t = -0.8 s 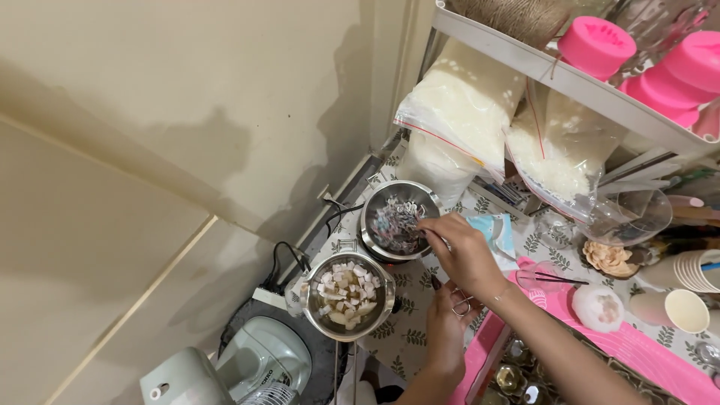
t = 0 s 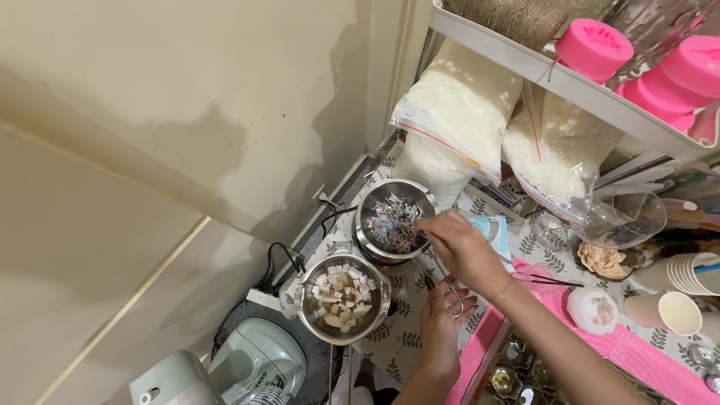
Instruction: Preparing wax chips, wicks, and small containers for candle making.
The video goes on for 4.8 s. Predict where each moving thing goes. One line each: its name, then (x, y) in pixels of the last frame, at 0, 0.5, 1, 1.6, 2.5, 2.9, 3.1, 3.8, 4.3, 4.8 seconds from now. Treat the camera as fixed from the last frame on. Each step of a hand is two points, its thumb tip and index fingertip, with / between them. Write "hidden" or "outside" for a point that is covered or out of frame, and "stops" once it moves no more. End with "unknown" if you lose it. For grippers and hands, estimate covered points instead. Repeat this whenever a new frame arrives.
small metal spoon: (409, 227) (417, 219) (408, 225) (415, 210) (418, 211) (421, 212) (424, 200) (419, 220) (418, 226) (398, 214)
right hand: (427, 237)/(419, 226) (428, 225)/(422, 213) (420, 233)/(414, 221) (429, 221)/(421, 209) (433, 211)/(427, 201) (442, 214)/(429, 203) (451, 212)/(432, 198) (442, 224)/(431, 214) (437, 239)/(422, 225) (414, 226)/(407, 215)

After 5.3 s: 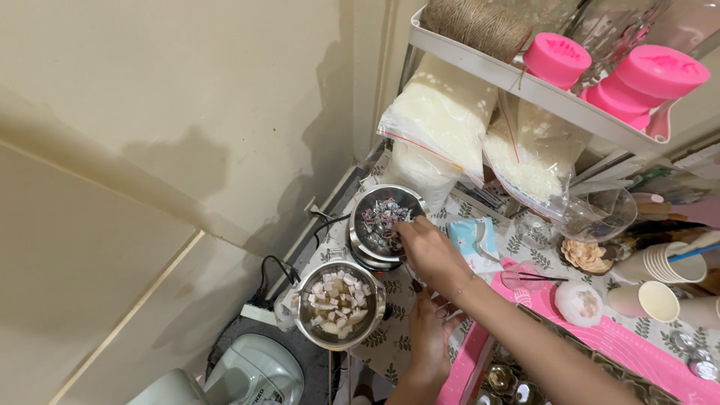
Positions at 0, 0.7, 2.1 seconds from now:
small metal spoon: (394, 233) (402, 222) (414, 220)
right hand: (407, 243)/(399, 231) (415, 227)/(404, 211) (438, 231)/(421, 217)

